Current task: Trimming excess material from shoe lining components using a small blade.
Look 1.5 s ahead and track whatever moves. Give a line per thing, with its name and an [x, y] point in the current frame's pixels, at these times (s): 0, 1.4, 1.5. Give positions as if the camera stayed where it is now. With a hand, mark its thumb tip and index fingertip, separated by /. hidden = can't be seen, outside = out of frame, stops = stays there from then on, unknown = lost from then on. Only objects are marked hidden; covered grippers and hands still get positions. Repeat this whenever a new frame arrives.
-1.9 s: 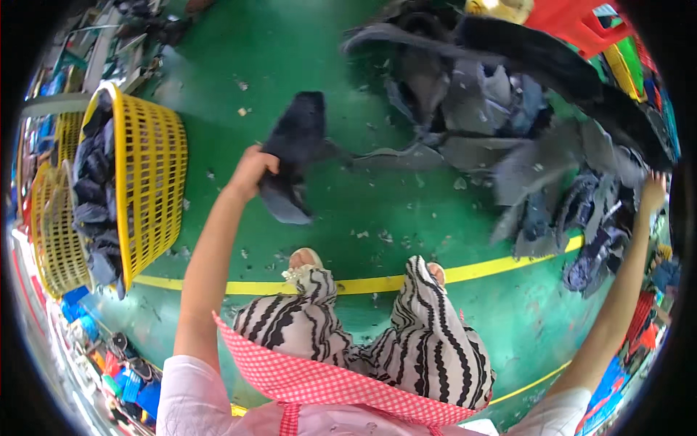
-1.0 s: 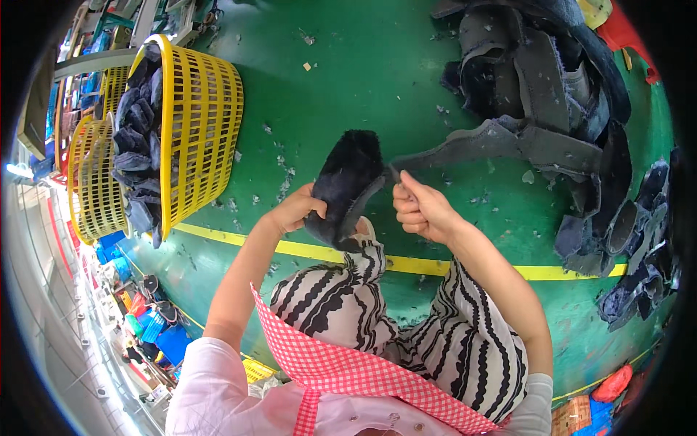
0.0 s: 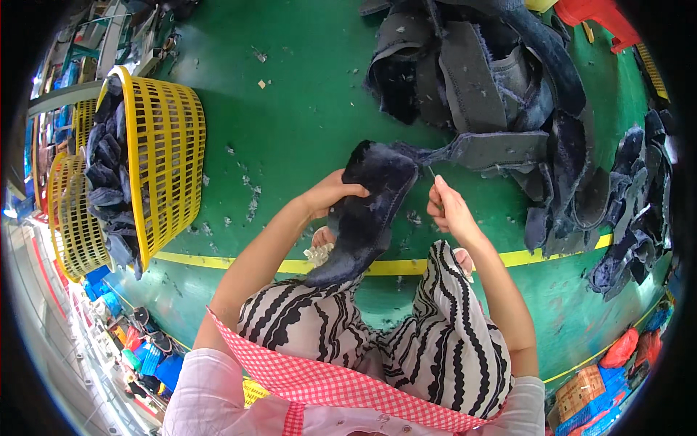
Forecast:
stack of navy plush shoe linings: [365, 213] [332, 124] [301, 82]
tangled chain of navy and grey shoe linings: [495, 93] [481, 84] [509, 81]
left hand: [368, 194]/[370, 171] [334, 100]/[341, 85] [277, 51]/[284, 43]
right hand: [440, 174]/[441, 201] [543, 65]/[547, 55] [634, 81]/[634, 73]

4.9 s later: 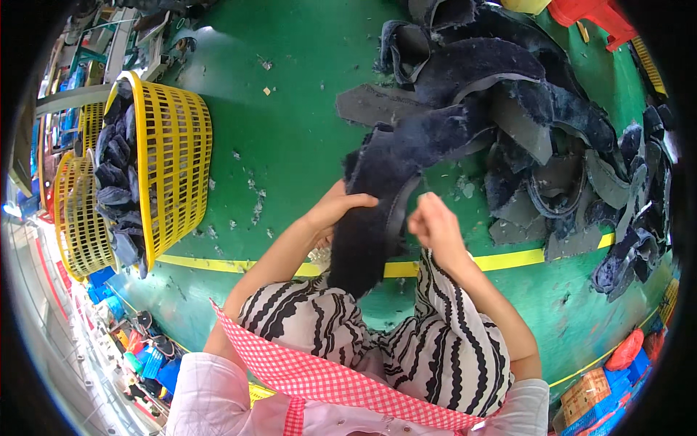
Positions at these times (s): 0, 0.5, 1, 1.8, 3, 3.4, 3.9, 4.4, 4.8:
small metal thread snips: [419, 190] [427, 179] [453, 179] hidden hidden [464, 201] [444, 186] [428, 186] [490, 139]
stack of navy plush shoe linings: [368, 216] [360, 214] [352, 205] [366, 191] [350, 101] [378, 212] [376, 212] [375, 217] [360, 198]
tangled chain of navy and grey shoe linings: [501, 93] [501, 93] [501, 93] [565, 136] [564, 84] [540, 117] [540, 117] [540, 117] [544, 124]
left hand: [373, 199]/[374, 180] [364, 204]/[371, 187] [350, 197]/[355, 185] [356, 156]/[356, 151] [346, 68]/[353, 65] [377, 212]/[380, 185] [370, 216]/[375, 191] [367, 219]/[371, 193] [355, 195]/[351, 175]
right hand: [419, 204]/[426, 216] [434, 182]/[434, 210] [475, 164]/[461, 186] [479, 139]/[495, 159] [634, 160]/[637, 151] [472, 210]/[464, 228] [449, 189]/[444, 210] [439, 186]/[438, 213] [458, 142]/[469, 151]

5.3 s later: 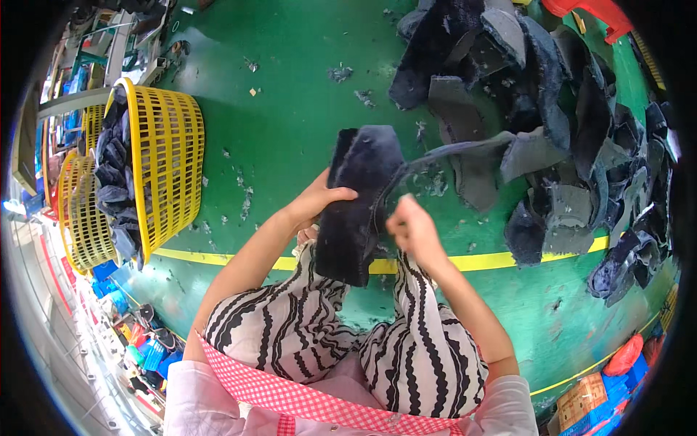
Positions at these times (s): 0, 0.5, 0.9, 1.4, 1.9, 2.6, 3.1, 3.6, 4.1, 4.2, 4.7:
small metal thread snips: [455, 146] [435, 158] [440, 117] [374, 217] [426, 164] [448, 118] [376, 210] [420, 170] [430, 120] [432, 94] [365, 233]
stack of navy plush shoe linings: [356, 204] [348, 207] [344, 212] [356, 214] [350, 211] [352, 216] [348, 222] [346, 214] stops
tangled chain of navy and grey shoe linings: [517, 109] [517, 109] [513, 109] [515, 112] [517, 112] [517, 112] [523, 109] [518, 109] [518, 109] [521, 108] [500, 111]
left hand: [355, 192]/[351, 166] [347, 199]/[347, 171] [345, 204]/[340, 180] [353, 184]/[361, 183] [346, 198]/[349, 185] [345, 201]/[348, 181] [347, 183]/[360, 184] [342, 195]/[347, 178] [341, 195]/[337, 173] [344, 196]/[339, 173] [346, 191]/[353, 193]
right hand: [403, 200]/[403, 220] [439, 163]/[435, 189] [452, 136]/[456, 121] [381, 219]/[384, 215] [433, 168]/[430, 196] [455, 136]/[456, 129] [394, 220]/[387, 207] [426, 174]/[424, 198] [444, 131]/[446, 125] [447, 108]/[446, 103] [367, 237]/[365, 226]

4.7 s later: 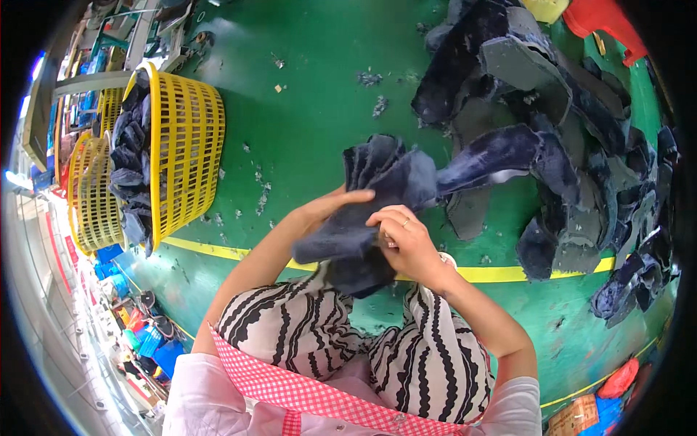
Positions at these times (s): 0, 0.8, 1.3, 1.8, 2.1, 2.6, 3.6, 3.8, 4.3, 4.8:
small metal thread snips: [383, 237] [410, 201] [420, 186] [431, 188] [442, 181] [448, 184] [463, 192] [482, 168] [381, 218] [431, 189]
stack of navy plush shoe linings: [365, 213] [342, 206] [354, 199] [361, 196] [357, 198] [394, 206] [365, 215] [372, 213] [366, 218] [359, 219]
tangled chain of navy and grey shoe linings: [523, 125] [554, 133] [554, 133] [554, 133] [554, 133] [567, 135] [532, 133] [541, 138] [536, 134] [475, 99]
left hand: [366, 194]/[370, 197] [333, 194]/[341, 185] [340, 184]/[325, 156] [347, 182]/[335, 151] [346, 184]/[333, 152] [384, 181]/[378, 172] [359, 204]/[345, 169] [370, 199]/[353, 159] [365, 181]/[370, 176] [352, 204]/[346, 174]
right hand: [384, 241]/[384, 230] [443, 197]/[449, 182] [438, 190]/[439, 184] [444, 192]/[445, 186] [455, 186]/[457, 182] [383, 251]/[382, 250] [456, 199]/[463, 204] [482, 170]/[489, 161] [387, 244]/[394, 234] [439, 181]/[435, 210]

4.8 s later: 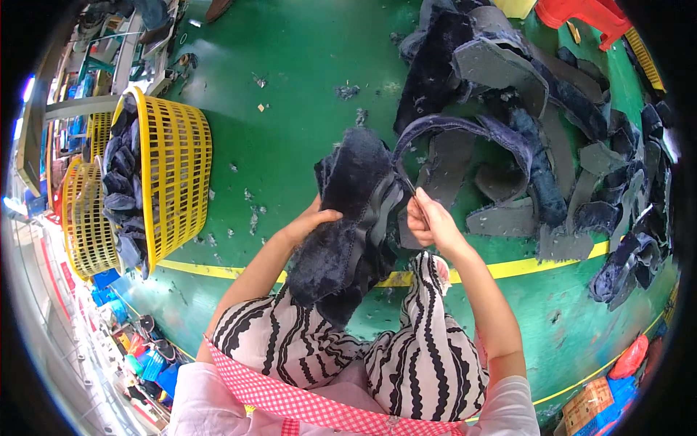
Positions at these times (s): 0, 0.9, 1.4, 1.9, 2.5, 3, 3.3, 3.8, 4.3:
small metal thread snips: [414, 194] hidden hidden [502, 137] [400, 206] [435, 182] [447, 174] [414, 190] [371, 210]
stack of navy plush shoe linings: [346, 229] [92, 240] [127, 230] [118, 203] stops
stack of navy plush shoe linings: hidden hidden hidden [431, 150] [346, 204] [338, 214] [351, 231] [363, 207] [341, 199]
tangled chain of navy and grey shoe linings: [506, 125] [506, 125] [506, 125] [513, 102] [506, 110] [506, 110] [492, 110] [490, 97] [480, 87]
left hand: [339, 215]/[332, 187] [83, 255]/[92, 249] [146, 251]/[136, 252] [141, 221]/[144, 210] [344, 209]/[347, 200] [338, 209]/[343, 203] [357, 221]/[360, 216] [355, 179]/[371, 195] [347, 175]/[351, 170]
right hand: [421, 186]/[420, 215] [406, 157]/[408, 179] [397, 177]/[408, 193] [474, 139]/[480, 143] [409, 206]/[410, 235] [440, 193]/[445, 177] [451, 172]/[446, 163] [377, 227]/[373, 226] [379, 210]/[381, 242]

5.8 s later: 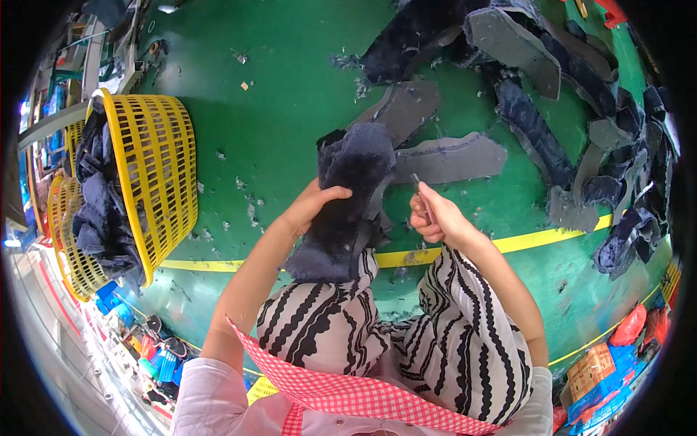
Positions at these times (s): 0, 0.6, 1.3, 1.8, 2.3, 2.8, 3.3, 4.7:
small metal thread snips: [419, 187] [405, 162] [401, 146] [328, 207] [406, 142] [397, 173] [383, 180] [424, 180]
stack of navy plush shoe linings: [346, 202] [326, 204] [304, 204] [306, 190] [270, 137] stops
stack of dark plush shoe linings: [401, 111] [401, 111] [401, 111] [401, 111] [360, 136] [349, 210] [346, 214] [369, 219]
left hand: [348, 193]/[351, 179] [324, 191]/[326, 181] [299, 192]/[300, 189] [298, 162]/[311, 162] [265, 131]/[234, 114] [353, 190]/[352, 175] [346, 198]/[346, 187] [367, 202]/[372, 201]
right hand: [422, 183]/[421, 210] [403, 169]/[411, 177] [418, 153]/[416, 145] [349, 212]/[333, 201] [405, 141]/[406, 134] [406, 172]/[410, 194] [384, 189]/[399, 181] [428, 175]/[432, 204]

